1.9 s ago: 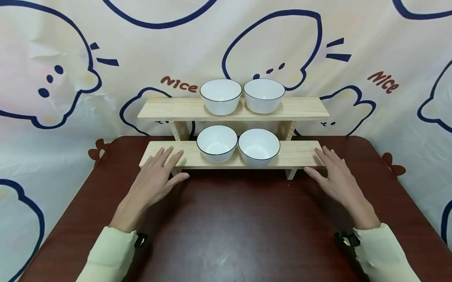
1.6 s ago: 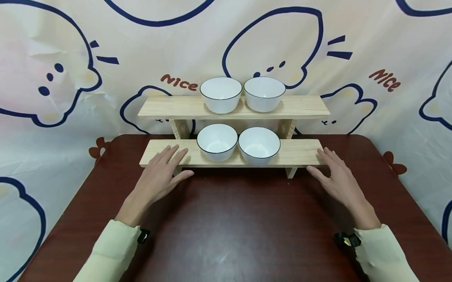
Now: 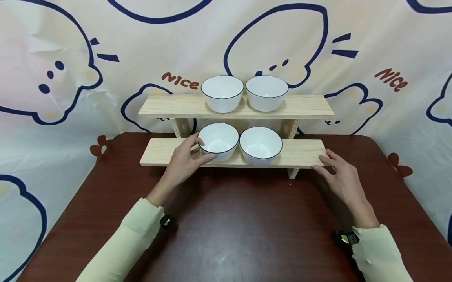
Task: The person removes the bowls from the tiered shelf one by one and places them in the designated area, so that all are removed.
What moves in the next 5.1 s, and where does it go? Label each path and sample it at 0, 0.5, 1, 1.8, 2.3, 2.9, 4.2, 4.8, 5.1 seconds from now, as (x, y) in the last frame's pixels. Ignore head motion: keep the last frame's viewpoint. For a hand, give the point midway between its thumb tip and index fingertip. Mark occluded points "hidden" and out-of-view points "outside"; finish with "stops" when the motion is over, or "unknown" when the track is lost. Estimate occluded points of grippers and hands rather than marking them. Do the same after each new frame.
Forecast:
white bowl with black rim: (218, 141) (218, 141) (217, 143) (213, 151) (218, 160) (230, 172) (259, 177) (271, 180) (277, 181)
left hand: (204, 151) (204, 151) (202, 153) (197, 163) (199, 172) (209, 183) (237, 188) (249, 191) (256, 191)

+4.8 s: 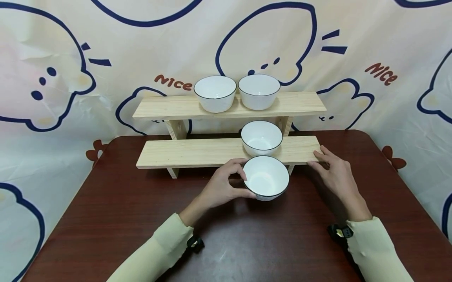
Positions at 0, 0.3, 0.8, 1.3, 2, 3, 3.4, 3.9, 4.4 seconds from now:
white bowl with black rim: (266, 178) (272, 178) (278, 183) (284, 185) (294, 191) stops
left hand: (245, 189) (251, 189) (258, 194) (263, 197) (273, 203) (274, 203) (266, 194) (251, 177) (240, 158)

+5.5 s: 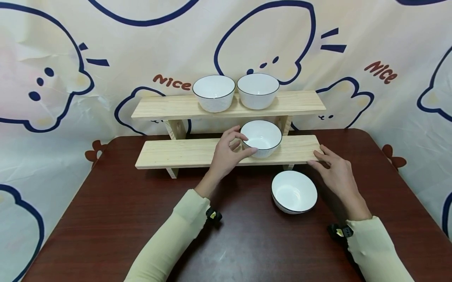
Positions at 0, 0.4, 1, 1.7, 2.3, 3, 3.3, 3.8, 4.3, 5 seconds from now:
white bowl with black rim: (261, 139) (261, 138) (261, 138) (261, 138) (261, 138) (258, 144) (255, 146) (249, 153) (247, 161) (246, 173)
left hand: (247, 145) (248, 148) (248, 148) (251, 149) (250, 149) (246, 155) (242, 158) (237, 167) (232, 177) (228, 187)

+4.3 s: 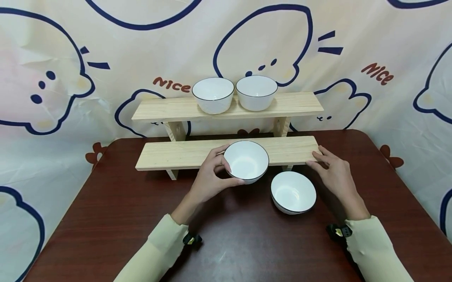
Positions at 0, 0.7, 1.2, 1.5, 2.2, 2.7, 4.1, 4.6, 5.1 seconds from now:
white bowl with black rim: (246, 162) (246, 174) (246, 182) (246, 183) (248, 189) (249, 191) stops
left hand: (231, 177) (227, 188) (227, 194) (228, 196) (229, 201) (229, 203) (230, 203) (223, 189) (217, 174)

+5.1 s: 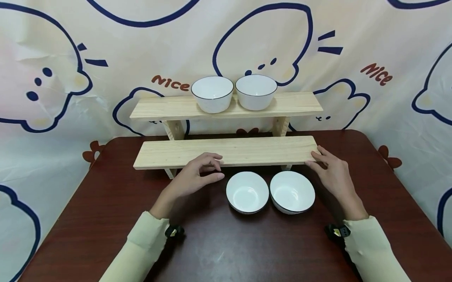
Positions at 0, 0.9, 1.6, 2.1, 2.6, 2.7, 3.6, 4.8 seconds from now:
left hand: (216, 174) (199, 139) (191, 118) (190, 105) (193, 99) (193, 98) (198, 96) (200, 100)

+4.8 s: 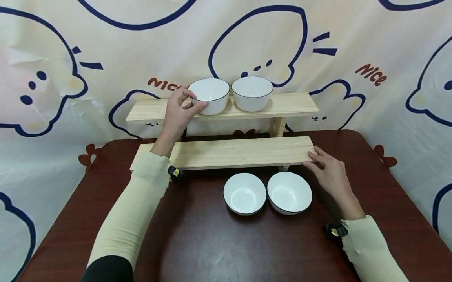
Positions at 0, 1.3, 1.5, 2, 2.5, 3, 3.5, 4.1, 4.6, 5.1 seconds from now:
white bowl with black rim: (209, 96) (202, 106) (201, 108) (201, 116) (199, 126) (196, 137) (195, 148) (198, 166) (199, 174) (198, 183)
left hand: (196, 102) (187, 114) (185, 117) (184, 127) (181, 138) (177, 151) (176, 160) (177, 177) (176, 186) (176, 195)

